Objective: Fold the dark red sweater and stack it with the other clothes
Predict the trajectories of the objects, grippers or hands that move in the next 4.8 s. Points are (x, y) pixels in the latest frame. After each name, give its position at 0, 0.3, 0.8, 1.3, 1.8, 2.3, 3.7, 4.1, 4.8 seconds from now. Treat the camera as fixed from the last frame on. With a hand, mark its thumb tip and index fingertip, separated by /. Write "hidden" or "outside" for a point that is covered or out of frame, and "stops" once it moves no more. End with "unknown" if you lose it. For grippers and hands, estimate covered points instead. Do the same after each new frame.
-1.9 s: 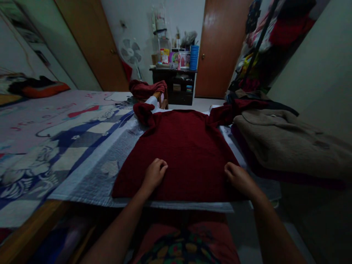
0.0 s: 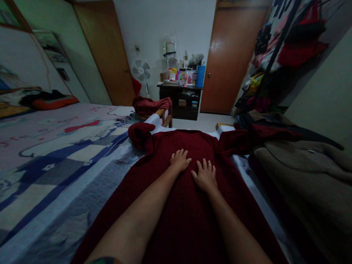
dark red sweater: (184, 183) (184, 183) (184, 183) (186, 171) (187, 172) stops
left hand: (191, 158)/(188, 152) (186, 150)/(181, 147) (187, 151)/(184, 145) (187, 150)/(184, 145) (184, 148)/(182, 145) (181, 150)/(178, 144) (179, 135)/(177, 128) (184, 137)/(179, 131) (176, 134)/(176, 132)
right hand: (192, 171)/(198, 161) (192, 170)/(198, 161) (188, 146)/(188, 141) (206, 134)/(207, 131) (204, 140)/(205, 141) (204, 138)/(204, 137) (198, 140)/(201, 137) (201, 138)/(202, 136) (204, 136)/(204, 136)

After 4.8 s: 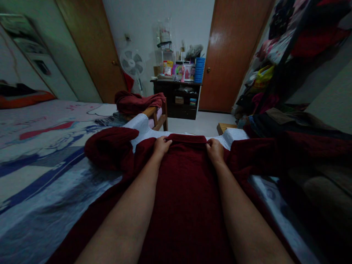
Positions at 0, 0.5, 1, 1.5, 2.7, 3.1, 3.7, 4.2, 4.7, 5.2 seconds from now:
left hand: (170, 141)/(170, 139) (171, 150)/(174, 141) (170, 153)/(177, 152) (165, 149)/(171, 146) (175, 140)/(168, 133) unknown
right hand: (208, 144)/(207, 143) (205, 145)/(203, 142) (207, 154)/(202, 149) (205, 149)/(202, 145) (208, 142)/(210, 140) (203, 143)/(204, 147) (211, 144)/(209, 142) (212, 147)/(205, 139) (213, 143)/(214, 142) (206, 142)/(209, 138)

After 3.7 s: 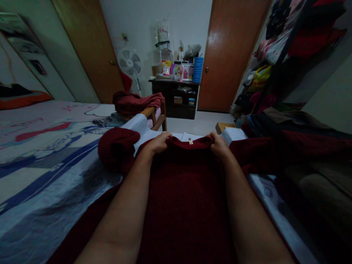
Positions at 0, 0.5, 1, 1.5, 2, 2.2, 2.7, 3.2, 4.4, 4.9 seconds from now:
dark red sweater: (187, 188) (187, 188) (189, 185) (187, 186) (186, 183) (186, 185) (188, 187) (189, 187) (183, 188) (178, 188)
left hand: (173, 149)/(178, 145) (174, 148)/(178, 145) (179, 139)/(179, 133) (174, 142)/(168, 131) (173, 142)/(174, 131) (170, 141)/(166, 129) (194, 155)/(190, 147) (194, 156)/(190, 146) (162, 149)/(160, 146) (144, 140)/(146, 136)
right hand: (210, 144)/(207, 141) (211, 146)/(203, 138) (212, 142)/(212, 142) (204, 142)/(208, 138) (210, 137)/(207, 137) (211, 138)/(214, 134) (194, 151)/(196, 144) (219, 147)/(216, 146) (191, 152)/(191, 142) (180, 156)/(181, 148)

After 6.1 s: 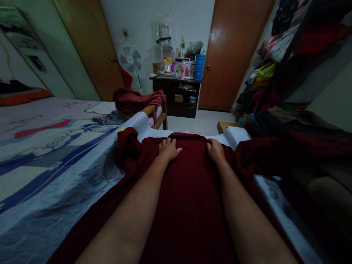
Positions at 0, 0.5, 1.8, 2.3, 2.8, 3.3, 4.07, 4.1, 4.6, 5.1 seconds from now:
dark red sweater: (186, 188) (187, 188) (186, 188) (186, 187) (187, 188) (187, 188) (186, 188) (186, 188) (190, 193) (192, 194)
left hand: (182, 148)/(176, 141) (180, 151)/(177, 145) (175, 156)/(179, 155) (176, 154)/(180, 153) (181, 148)/(178, 140) (181, 149)/(173, 140) (181, 148)/(170, 140) stops
right hand: (208, 144)/(206, 142) (202, 147)/(201, 145) (200, 153)/(198, 154) (200, 152)/(198, 153) (199, 147)/(200, 142) (200, 149)/(201, 143) (212, 146)/(211, 145) (212, 146)/(211, 146) (221, 145)/(219, 141) (231, 145)/(229, 142)

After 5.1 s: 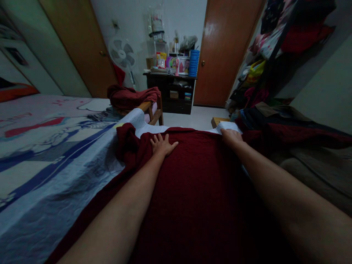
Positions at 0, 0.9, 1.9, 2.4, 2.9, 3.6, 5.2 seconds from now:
dark red sweater: (188, 182) (181, 188) (181, 188) (181, 188) (181, 188) (181, 188) (175, 193)
left hand: (178, 142)/(167, 135) (177, 142)/(167, 135) (172, 141)/(169, 139) (182, 164)/(183, 163) (177, 158)/(178, 160) (183, 168)/(183, 165) (139, 132)/(136, 130)
right hand: (222, 137)/(221, 135) (203, 149)/(207, 143) (197, 170)/(202, 160) stops

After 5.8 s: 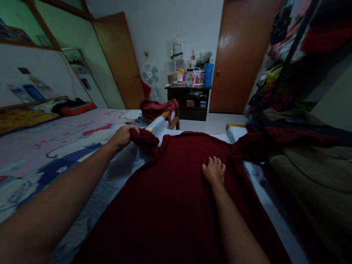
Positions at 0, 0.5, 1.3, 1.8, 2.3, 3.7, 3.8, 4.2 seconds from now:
left hand: (137, 135)/(139, 135) (152, 189)/(160, 192) (112, 142)/(118, 135) (148, 153)/(154, 148) (157, 149)/(158, 148) (173, 152)/(169, 146) (173, 149)/(167, 145) (185, 142)/(183, 137)

